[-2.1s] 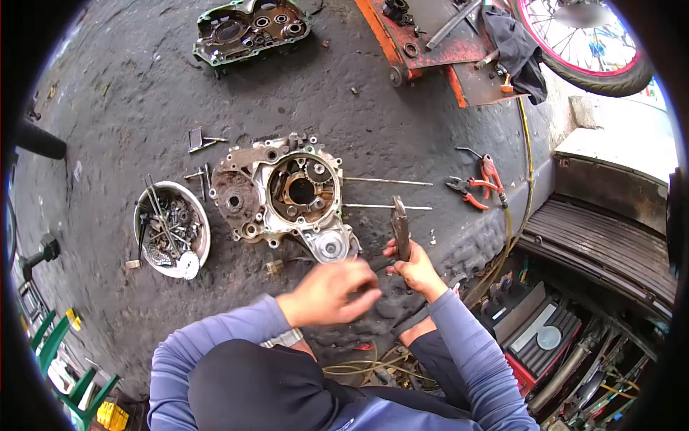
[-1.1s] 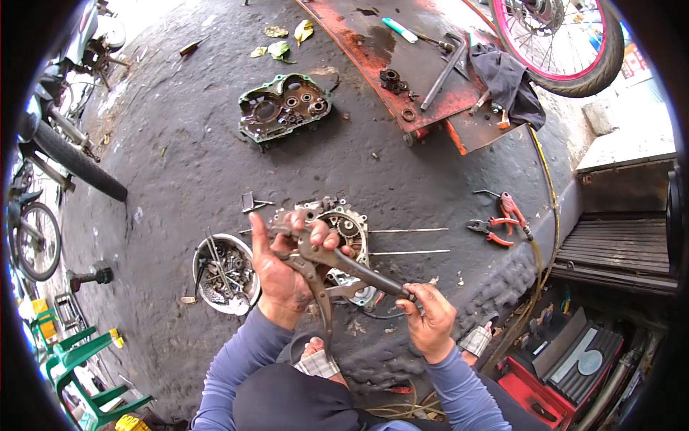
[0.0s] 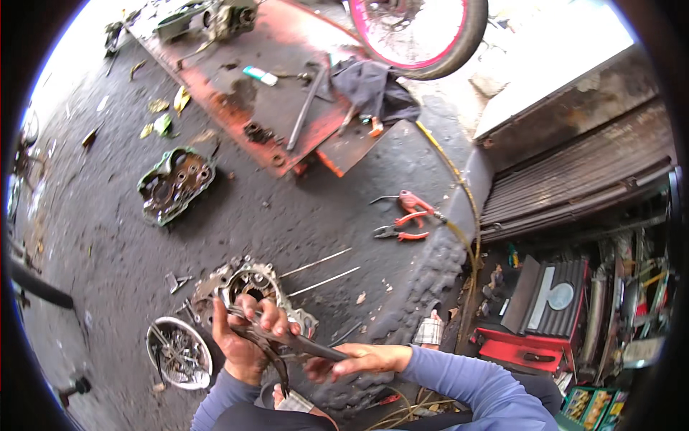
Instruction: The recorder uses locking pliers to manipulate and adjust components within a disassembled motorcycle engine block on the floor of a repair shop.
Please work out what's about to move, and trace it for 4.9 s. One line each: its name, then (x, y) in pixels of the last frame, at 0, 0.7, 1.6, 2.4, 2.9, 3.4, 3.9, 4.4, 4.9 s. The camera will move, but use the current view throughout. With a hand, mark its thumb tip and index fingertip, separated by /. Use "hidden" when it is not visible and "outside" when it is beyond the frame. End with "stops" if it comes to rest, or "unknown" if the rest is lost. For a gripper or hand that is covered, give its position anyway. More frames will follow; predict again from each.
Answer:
metal locking pliers: (278, 340) (364, 328) (357, 308) (362, 312) (359, 312) (345, 317) (347, 316) (352, 319) (369, 313)
silver crankcase half with two long studs: (253, 293) (245, 300) stops
left hand: (215, 293)/(251, 315) (310, 312)/(288, 272) stops
right hand: (339, 365)/(320, 373) (375, 364)/(365, 347) (358, 342)/(359, 329) (365, 343)/(361, 330) (363, 343)/(357, 326) (346, 346)/(344, 335) (348, 342)/(347, 336) (352, 345)/(348, 329) (371, 343)/(366, 328)

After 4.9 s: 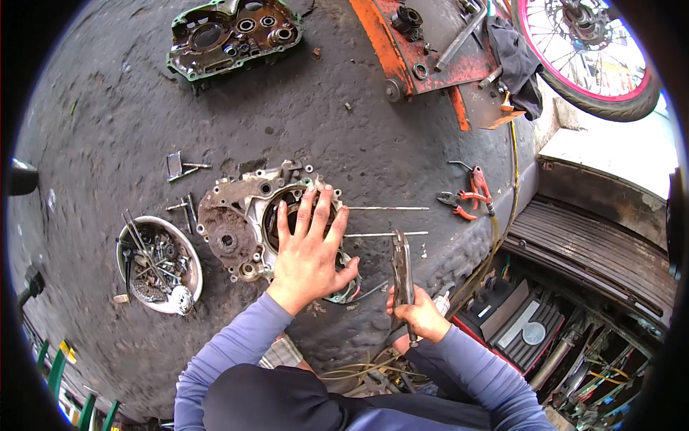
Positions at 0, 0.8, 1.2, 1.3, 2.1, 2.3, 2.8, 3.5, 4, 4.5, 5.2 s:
metal locking pliers: (403, 277) (396, 279) (392, 275) (390, 276) (458, 226) (493, 233) (492, 290) (479, 305) (500, 274) (507, 251) (467, 286)
silver crankcase half with two long studs: (271, 227) (276, 229) (276, 229) (276, 229) (276, 229) (276, 229) (276, 229) (276, 229) (274, 226) (488, 257) (377, 192)
left hand: (352, 259)/(344, 209) (411, 339)/(402, 352) (408, 330)/(413, 346) (403, 332)/(411, 350) (416, 272)/(426, 288) (426, 252)/(428, 280) (442, 266)/(444, 285) (433, 288)/(425, 309) (389, 219)/(395, 195) (545, 240)/(566, 216) (276, 234)/(279, 206)
right hand: (395, 311)/(391, 291) (385, 303)/(382, 293) (379, 307)/(375, 292) (379, 311)/(369, 295) (431, 248)/(434, 220) (455, 247)/(471, 211) (463, 285)/(480, 252) (442, 305)/(459, 276) (485, 301)/(494, 265) (484, 276)/(490, 253) (467, 327)/(457, 294)

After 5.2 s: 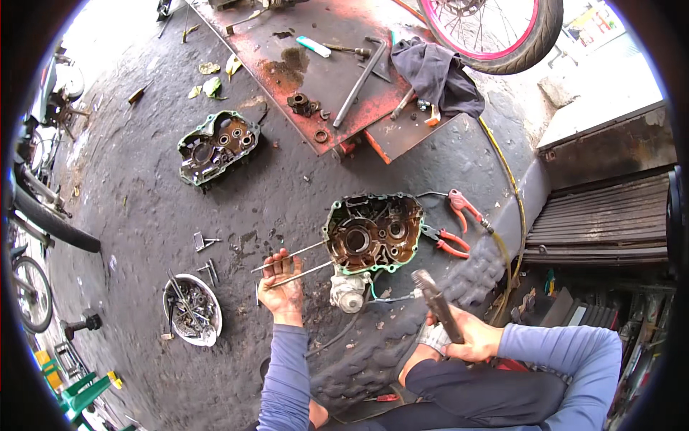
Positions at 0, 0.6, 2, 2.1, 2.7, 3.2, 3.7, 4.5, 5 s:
metal locking pliers: (439, 307) (342, 320) (344, 308) (343, 310) (335, 308) (344, 310) (330, 307) (322, 313) (324, 307)
silver crankcase half with two long studs: (368, 242) (373, 243) (367, 242) (364, 243) (362, 246) (362, 245) (353, 246) (358, 245) (351, 246)
left hand: (270, 281)/(269, 260) (287, 277)/(286, 254) (301, 285)/(291, 280) (301, 285)/(291, 281) (290, 295)/(284, 284) (303, 291)/(299, 284) (320, 306)/(310, 278) (306, 300)/(305, 281) (309, 295)/(307, 277)
right hand: (446, 349)/(432, 317) (338, 345)/(332, 332) (338, 328)/(341, 323) (339, 330)/(341, 323) (336, 334)/(333, 318) (337, 333)/(337, 325) (339, 337)/(338, 327) (332, 351)/(325, 332) (332, 346)/(327, 327)

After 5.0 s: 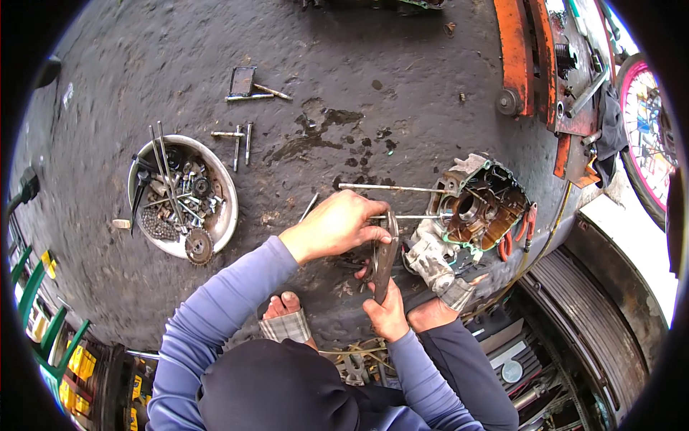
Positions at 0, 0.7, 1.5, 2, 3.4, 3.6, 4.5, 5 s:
metal locking pliers: (384, 256) (383, 257) (405, 266) (397, 255) (429, 262) (428, 263) (405, 255) (440, 236)
left hand: (385, 242)/(383, 211) (384, 244)/(387, 211) (378, 227)/(380, 206) (382, 223)/(379, 216) (396, 221)/(379, 219) (389, 222)/(374, 219) stops
right hand: (368, 302)/(365, 273) (368, 299)/(366, 267) (401, 317)/(393, 295) (380, 298)/(378, 268) (441, 301)/(426, 290) (439, 306)/(424, 292) (385, 299)/(388, 282) (465, 265)/(481, 266)

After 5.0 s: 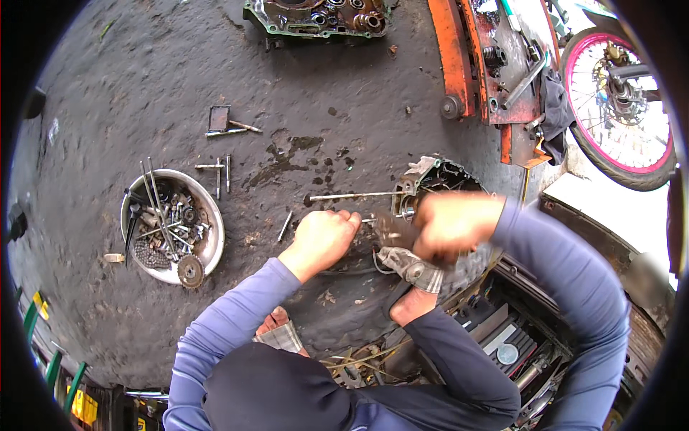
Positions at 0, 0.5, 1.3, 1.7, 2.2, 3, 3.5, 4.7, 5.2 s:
metal locking pliers: (401, 232) (395, 183) (398, 283) (361, 276) (359, 248) (360, 249) (368, 247) (345, 267) (350, 256)
silver crankcase half with two long studs: (433, 210) (418, 222) (461, 213) (461, 213) (443, 207) (434, 205) (432, 210) (427, 208) (423, 206)
left hand: (356, 229)/(349, 225) (364, 220)/(356, 206) (475, 195)/(448, 210) (388, 376)/(393, 354) (342, 225)/(351, 203) (347, 222)/(354, 208) (346, 219)/(350, 210) (341, 220)/(350, 210) (339, 229)/(350, 213)
right hand: (426, 251)/(442, 251) (419, 150)/(434, 144) (436, 294)/(421, 278) (373, 303)/(343, 290) (346, 270)/(340, 251) (343, 267)/(344, 252) (356, 273)/(355, 262) (334, 303)/(331, 285) (344, 294)/(335, 270)

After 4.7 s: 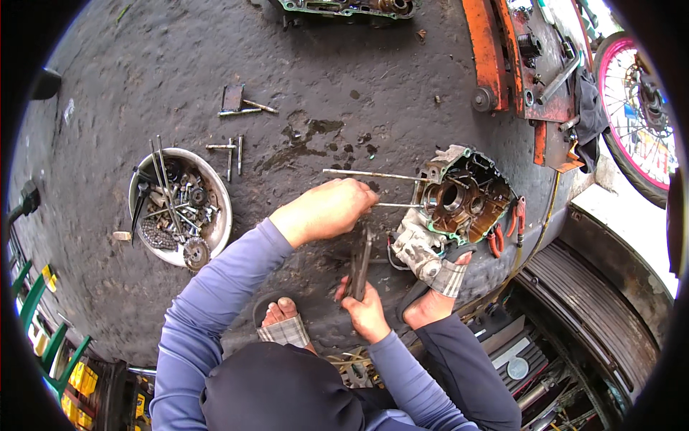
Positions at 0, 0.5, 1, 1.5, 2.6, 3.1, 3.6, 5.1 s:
metal locking pliers: (361, 262) (367, 251) (370, 250) (379, 247) (374, 246) (385, 257) (371, 246) (373, 240)
left hand: (360, 211)/(371, 202) (357, 221)/(370, 204) (362, 218)/(369, 205) (367, 232)/(374, 203) (355, 219)/(361, 204) (353, 212)/(349, 209) (356, 218)/(356, 210) (357, 214)/(357, 206)
right hand: (345, 300)/(344, 280) (357, 291)/(350, 265) (357, 281)/(356, 261) (364, 287)/(362, 272) (356, 280)/(358, 264) (376, 295)/(374, 285) (357, 278)/(357, 265) (359, 277)/(356, 258)

